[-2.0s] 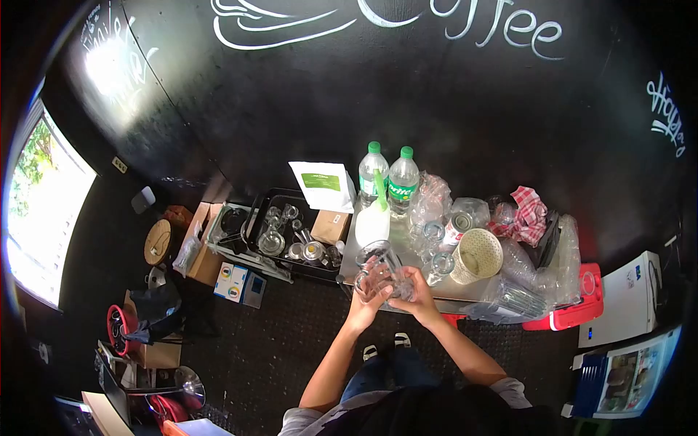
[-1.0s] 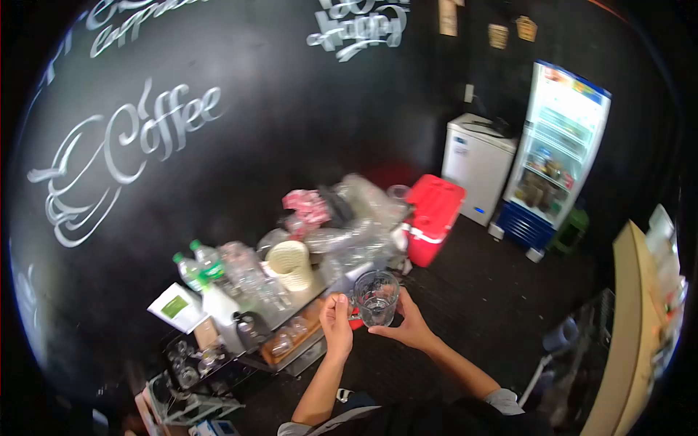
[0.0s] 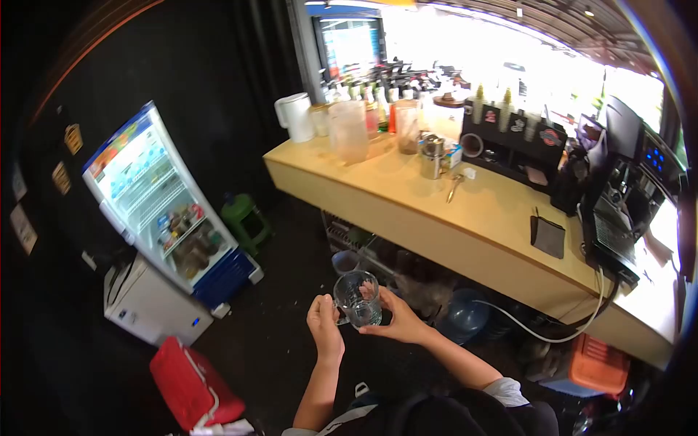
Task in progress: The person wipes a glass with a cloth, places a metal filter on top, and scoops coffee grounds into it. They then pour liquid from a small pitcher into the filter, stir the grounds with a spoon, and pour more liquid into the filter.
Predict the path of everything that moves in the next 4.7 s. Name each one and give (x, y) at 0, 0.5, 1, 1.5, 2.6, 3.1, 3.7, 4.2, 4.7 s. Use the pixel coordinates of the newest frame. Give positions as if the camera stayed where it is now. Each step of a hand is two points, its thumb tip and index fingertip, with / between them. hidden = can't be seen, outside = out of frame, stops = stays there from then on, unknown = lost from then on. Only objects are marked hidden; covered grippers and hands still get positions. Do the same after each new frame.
clear glass mug: (359, 300) (445, 208) (473, 190) (480, 184) (486, 190) (485, 185) (485, 190) (483, 196) (479, 204)
crumpled white tissue: (469, 173) (469, 173) (469, 171) (504, 167) (478, 173) (497, 171) (490, 191) (500, 184) (479, 201)
left hand: (326, 292)/(329, 312) (426, 191)/(425, 202) (459, 174)/(455, 184) (465, 177)/(459, 174) (488, 195)/(486, 182) (485, 178)/(493, 174) (496, 201)/(496, 181) (490, 206)/(495, 191) (487, 208)/(493, 198)
right hand: (363, 328)/(365, 282) (470, 222)/(470, 217) (470, 174)/(467, 162) (509, 166)/(507, 161) (491, 187)/(487, 178) (500, 188)/(493, 176) (495, 179)/(493, 171) (506, 180)/(504, 165) (492, 182)/(488, 188)

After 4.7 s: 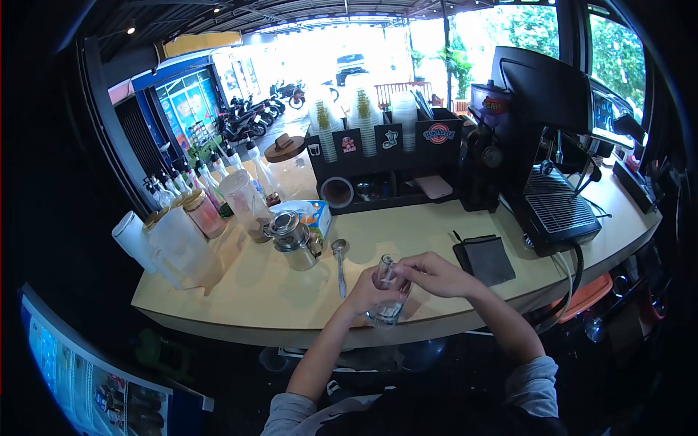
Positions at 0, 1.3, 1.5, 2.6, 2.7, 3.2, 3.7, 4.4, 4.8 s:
clear glass mug: (387, 294) (379, 299) (377, 288) (378, 271) (377, 270) (374, 270) (387, 279) (382, 280) (382, 273)
crumpled white tissue: (389, 305) (373, 315) (385, 263) (412, 237) (391, 247) (396, 273) (386, 254) (421, 259) (380, 267)
left hand: (401, 297)/(402, 273) (392, 318)/(401, 285) (387, 300)/(391, 267) (391, 286)/(377, 252) (393, 286)/(375, 254) (374, 270)/(368, 245) (384, 264)/(387, 250) (396, 300)/(392, 252) (353, 258)/(382, 245)
right hand: (397, 272)/(394, 280) (404, 334)/(397, 311) (408, 288)/(403, 270) (413, 237)/(404, 232) (404, 247)/(396, 239) (398, 279)/(396, 273) (401, 261)/(392, 250) (426, 254)/(419, 253) (394, 271)/(386, 264)

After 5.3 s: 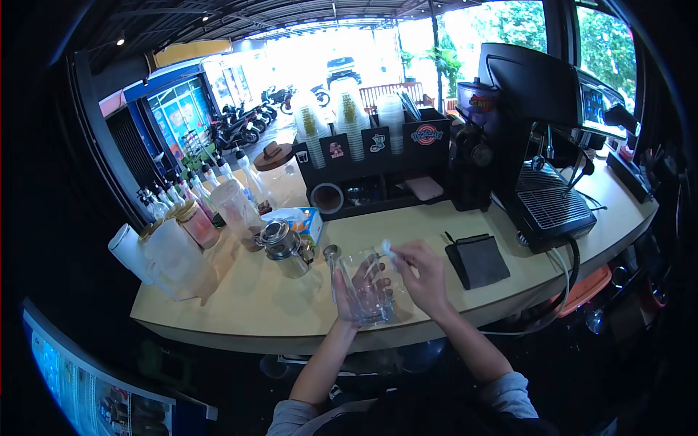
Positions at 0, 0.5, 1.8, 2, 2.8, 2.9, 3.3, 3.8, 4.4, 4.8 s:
clear glass mug: (365, 288) (381, 278) (378, 268) (379, 270) (383, 269) (379, 265) (373, 256) (373, 254) (367, 248) (367, 248)
crumpled white tissue: (388, 249) (392, 245) (383, 273) (368, 239) (395, 273) (397, 258) (393, 258) (405, 265) stops
left hand: (330, 267)/(373, 254) (384, 281)/(371, 248) (389, 281)/(373, 246) (389, 282)/(372, 248) (394, 281)/(376, 252) (391, 277)/(373, 248) (378, 261)/(360, 236) (378, 263)/(353, 234) (275, 266)/(247, 248) (289, 254)/(271, 231)
right hand: (392, 264)/(386, 253) (399, 253)/(394, 244) (391, 263)/(382, 261) (379, 238)/(371, 235) (401, 261)/(390, 262) (403, 250)/(393, 248) (393, 261)/(393, 258) (403, 258)/(400, 247) (275, 247)/(274, 215) (269, 251)/(273, 215)

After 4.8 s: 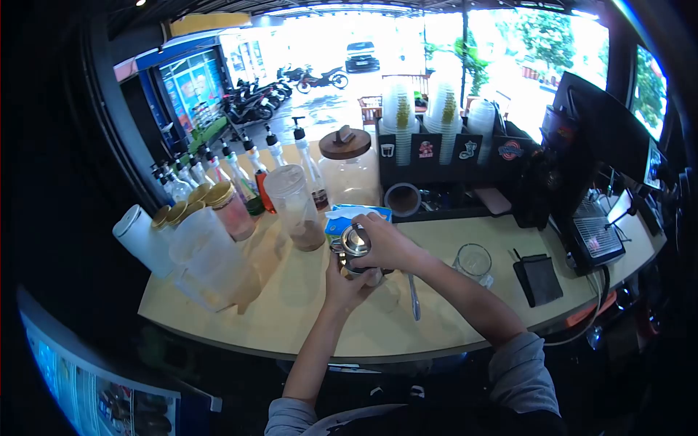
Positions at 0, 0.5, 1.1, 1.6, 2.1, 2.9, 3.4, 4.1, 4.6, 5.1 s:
clear glass mug: (472, 266) (472, 266) (472, 266) (472, 283) (465, 284) (465, 283) (466, 284) (471, 287) stops
metal coffee filter: (356, 250) (356, 251) (441, 231) (482, 250) (474, 256) stops
round metal filter lid: (356, 239) (356, 240) (446, 216) (488, 238) (479, 246) (487, 247) (478, 258) (487, 259) stops
small steel pitcher: (365, 276) (365, 277) (370, 263) (371, 263) (371, 263) (371, 263) (371, 263) (365, 262) (368, 297) (457, 283)
left hand: (378, 267)/(351, 236) (376, 272)/(348, 241) (383, 260)/(347, 235) (474, 288)/(447, 243) (461, 286)/(438, 248) (459, 286)/(437, 249) (459, 286)/(439, 251) (380, 273)/(352, 241) (390, 303)/(349, 280) (415, 298)/(398, 243)
right hand: (354, 262)/(356, 218) (355, 261)/(356, 223) (440, 242)/(434, 195) (484, 263)/(475, 218) (476, 271)/(467, 224) (494, 224)/(476, 238) (476, 245)/(477, 245) (493, 215)/(494, 208) (410, 290)/(406, 273) (488, 262)/(481, 263)

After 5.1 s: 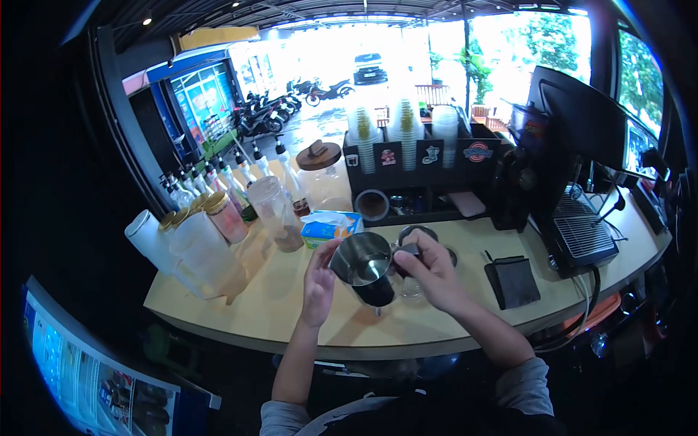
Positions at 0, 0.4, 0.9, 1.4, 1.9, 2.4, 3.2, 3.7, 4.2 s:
small steel pitcher: (365, 268) (460, 235) (466, 218) (450, 212) (442, 211) (443, 207) (452, 204) stops
left hand: (330, 280)/(334, 238) (416, 260)/(392, 218) (423, 269)/(411, 225) (424, 270)/(410, 225) (423, 269)/(410, 224) (423, 269)/(410, 224) (426, 265)/(413, 222) (429, 267)/(415, 221) (426, 260)/(412, 217)
right hand: (398, 252)/(396, 253) (487, 213)/(496, 221) (479, 202)/(491, 205) (454, 195)/(471, 196) (444, 197)/(462, 197) (445, 195)/(463, 194) (456, 190)/(473, 190) stops

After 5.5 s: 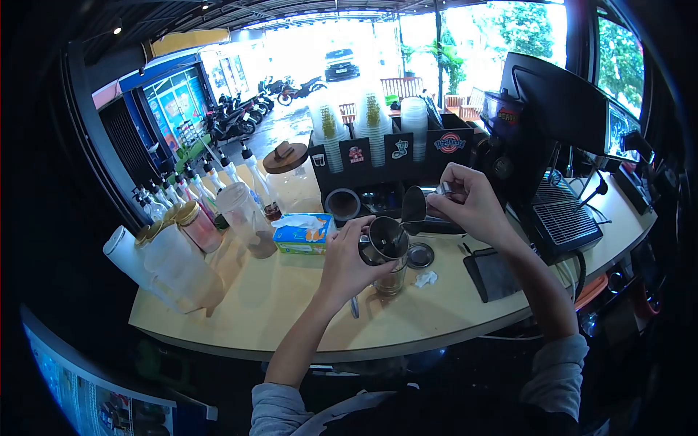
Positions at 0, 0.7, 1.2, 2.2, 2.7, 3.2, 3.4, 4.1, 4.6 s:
small steel pitcher: (428, 210) (421, 203) (428, 203) (450, 250) (434, 246) (433, 246) (434, 246) (425, 249) (425, 249)
tall clear container of brown powder: (246, 219) (246, 219) (246, 219) (246, 219) (246, 219) (246, 219) (246, 219) (241, 220) (236, 246)
left hand: (393, 259)/(374, 215) (395, 263)/(375, 218) (394, 258)/(371, 215) (388, 258)/(367, 218) (393, 257)/(370, 219) (399, 265)/(377, 223) (398, 265)/(370, 221) (255, 224)/(214, 224) (260, 264)/(232, 237)
right hand: (430, 196)/(448, 195) (421, 189)/(440, 187) (436, 181)/(450, 184) (464, 239)/(473, 244) (453, 240)/(458, 249) (450, 244)/(453, 243) (450, 243)/(457, 229) (284, 257)/(288, 249) (213, 259)/(236, 219)

